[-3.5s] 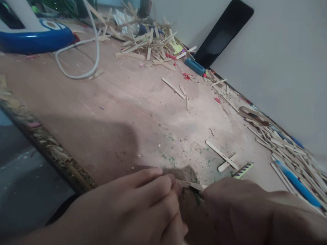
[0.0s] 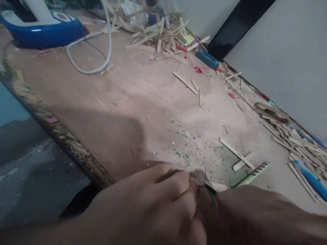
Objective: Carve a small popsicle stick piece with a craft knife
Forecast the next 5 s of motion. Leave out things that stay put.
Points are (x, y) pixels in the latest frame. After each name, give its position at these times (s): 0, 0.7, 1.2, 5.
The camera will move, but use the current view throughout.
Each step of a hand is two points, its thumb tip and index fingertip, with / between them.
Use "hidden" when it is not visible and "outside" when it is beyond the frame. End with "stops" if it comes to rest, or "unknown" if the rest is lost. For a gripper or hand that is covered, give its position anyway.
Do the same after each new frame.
small popsicle stick piece: (207, 183) (201, 183) (197, 181) (197, 181)
left hand: (197, 201)/(194, 208) (199, 204)/(190, 212) (196, 201)/(186, 207) (196, 201)/(189, 204)

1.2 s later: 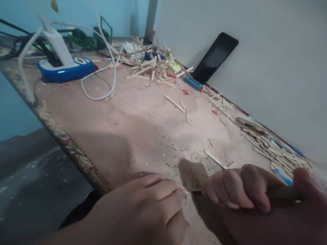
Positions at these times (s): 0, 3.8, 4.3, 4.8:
craft knife: (245, 193) hidden (255, 186) (304, 198)
small popsicle stick piece: (186, 191) (186, 190) (193, 190) (194, 200)
left hand: (185, 209)/(177, 216) (183, 208)/(180, 213) (185, 214)/(187, 213) (152, 188)/(179, 210)

